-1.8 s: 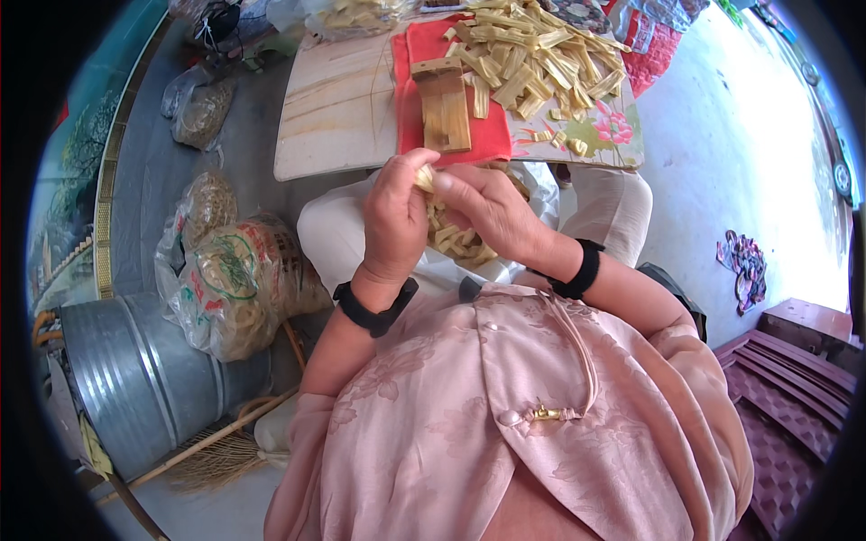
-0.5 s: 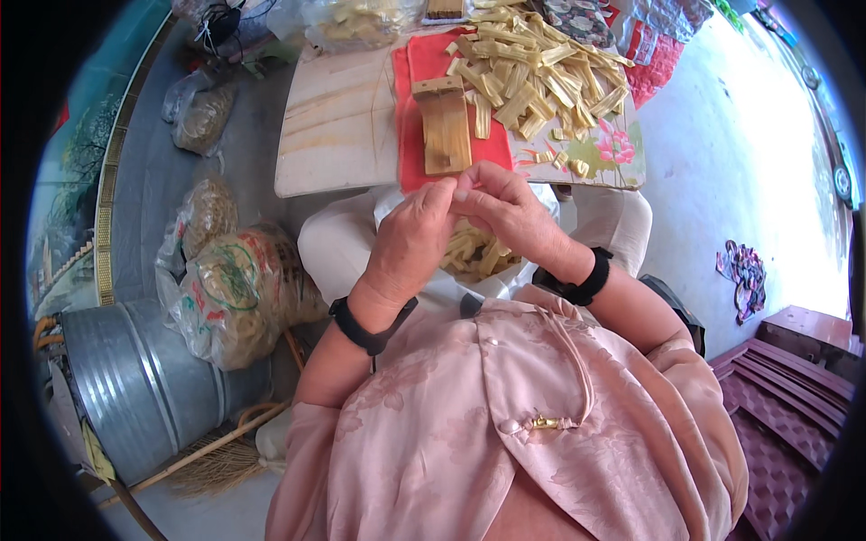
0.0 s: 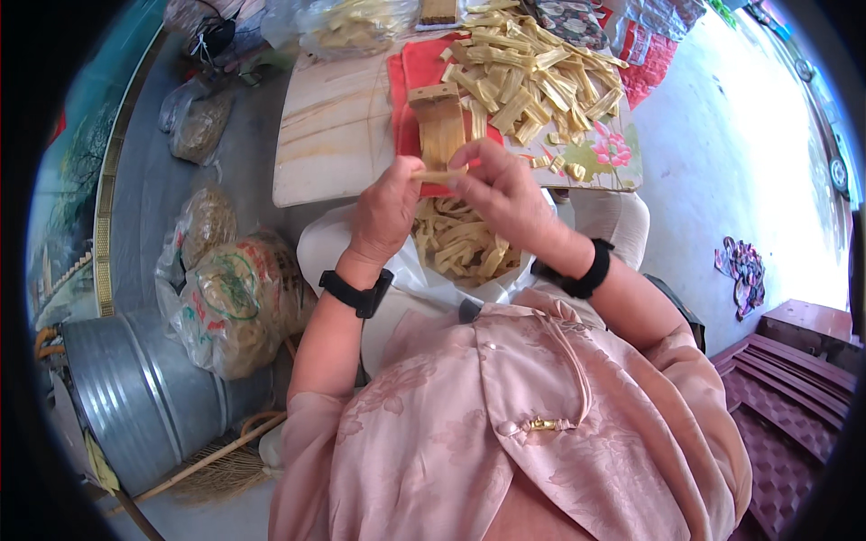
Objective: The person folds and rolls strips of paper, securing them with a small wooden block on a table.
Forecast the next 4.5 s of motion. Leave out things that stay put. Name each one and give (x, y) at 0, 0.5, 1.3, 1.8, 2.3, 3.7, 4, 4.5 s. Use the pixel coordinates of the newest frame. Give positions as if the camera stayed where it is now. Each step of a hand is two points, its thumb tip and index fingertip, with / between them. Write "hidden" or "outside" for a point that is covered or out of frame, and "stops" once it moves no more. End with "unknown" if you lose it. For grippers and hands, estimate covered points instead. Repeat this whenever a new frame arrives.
pale yellow strip: (436, 176) (439, 134) (455, 186) (435, 213) (432, 212) (424, 231) (435, 173) (439, 148)
left hand: (423, 177)/(422, 169) (422, 136)/(422, 138) (434, 215)/(461, 235) (451, 232)/(461, 225) (432, 213)/(439, 209) (424, 219)/(413, 215) (421, 171)/(429, 167) (423, 143)/(427, 144)
right hand: (454, 179)/(458, 170) (459, 129)/(464, 134) (459, 198)/(459, 181) (438, 207)/(439, 206) (443, 232)/(460, 225) (433, 243)/(439, 231) (461, 167)/(470, 171) (455, 141)/(463, 139)

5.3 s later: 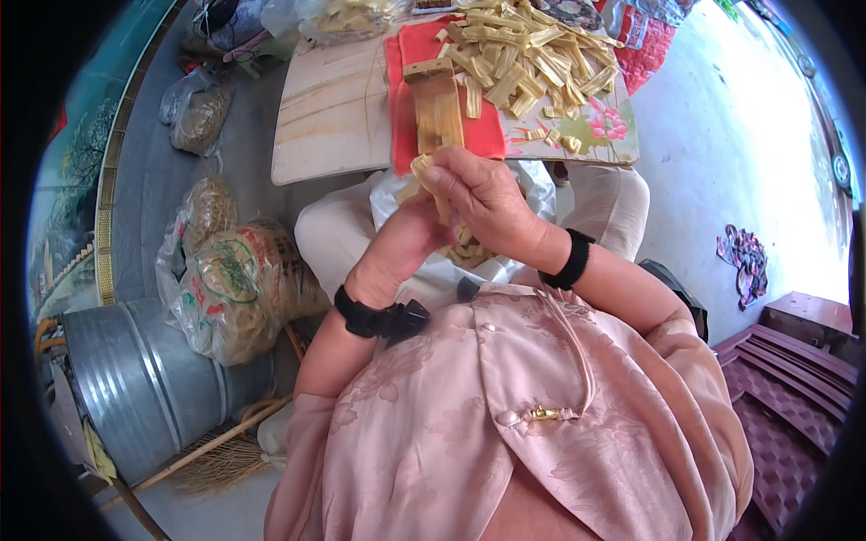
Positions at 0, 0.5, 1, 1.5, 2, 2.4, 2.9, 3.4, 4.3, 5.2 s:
pale yellow strip: (428, 176) (429, 184) (429, 181) (441, 158) (431, 159) (434, 132) (439, 120) (410, 201) (421, 186) (428, 170)
left hand: (450, 203)/(462, 200) (411, 190)/(430, 158) (422, 172)/(427, 159) (408, 164)/(406, 158) (414, 157)/(420, 144) (418, 131)/(426, 131) (414, 122)/(413, 122) (421, 181)/(449, 185) (420, 190)/(430, 180) (408, 175)/(391, 154)
right hand: (428, 178)/(435, 187) (437, 171)/(431, 191) (442, 183)/(437, 193) (488, 122)/(488, 144) (440, 160)/(444, 174) (461, 125)/(471, 137) (458, 112)/(466, 118) (423, 210)/(421, 200) (435, 193)/(444, 192) (473, 183)/(478, 188)

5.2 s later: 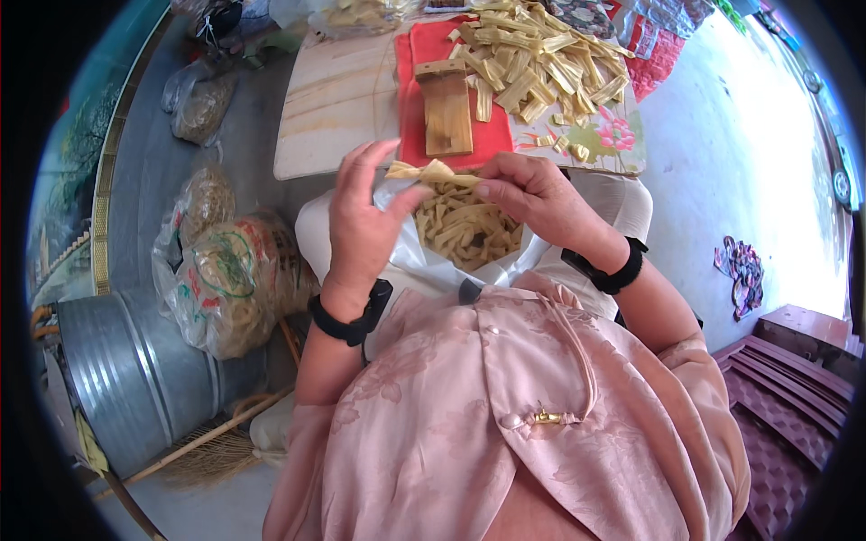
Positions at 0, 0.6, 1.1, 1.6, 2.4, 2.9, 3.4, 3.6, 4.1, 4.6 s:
pale yellow strip: (436, 173) (422, 221) (440, 132) (443, 112) (423, 153) (426, 216) hidden hidden hidden hidden
long pale yellow strip: hidden hidden hidden hidden hidden hidden hidden hidden (442, 200) (524, 338)
left hand: (415, 177)/(399, 155) (416, 194)/(396, 201) (426, 133)/(416, 123) (425, 112)/(423, 114) (408, 151)/(409, 140) (446, 227)/(448, 232) (446, 243)/(452, 238) (450, 246)/(456, 242) (424, 231)/(433, 235) (460, 198)/(474, 211)
right hand: (481, 189)/(485, 193) (439, 244)/(447, 241) (467, 133)/(473, 145) (463, 104)/(471, 116) (447, 159)/(442, 172) (445, 253)/(457, 265) (484, 223)/(479, 216) (496, 229)/(491, 222) (471, 203)/(477, 216) (599, 470)/(588, 454)

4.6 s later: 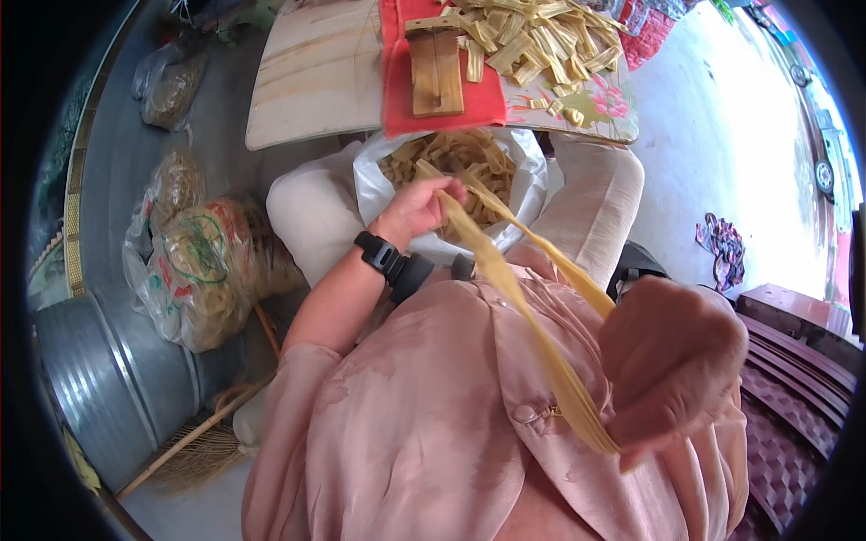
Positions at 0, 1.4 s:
long pale yellow strip: (521, 308) (405, 138)
left hand: (441, 168)/(456, 181) (405, 134)/(429, 136)
right hand: (634, 443)/(621, 426) (423, 172)/(421, 150)

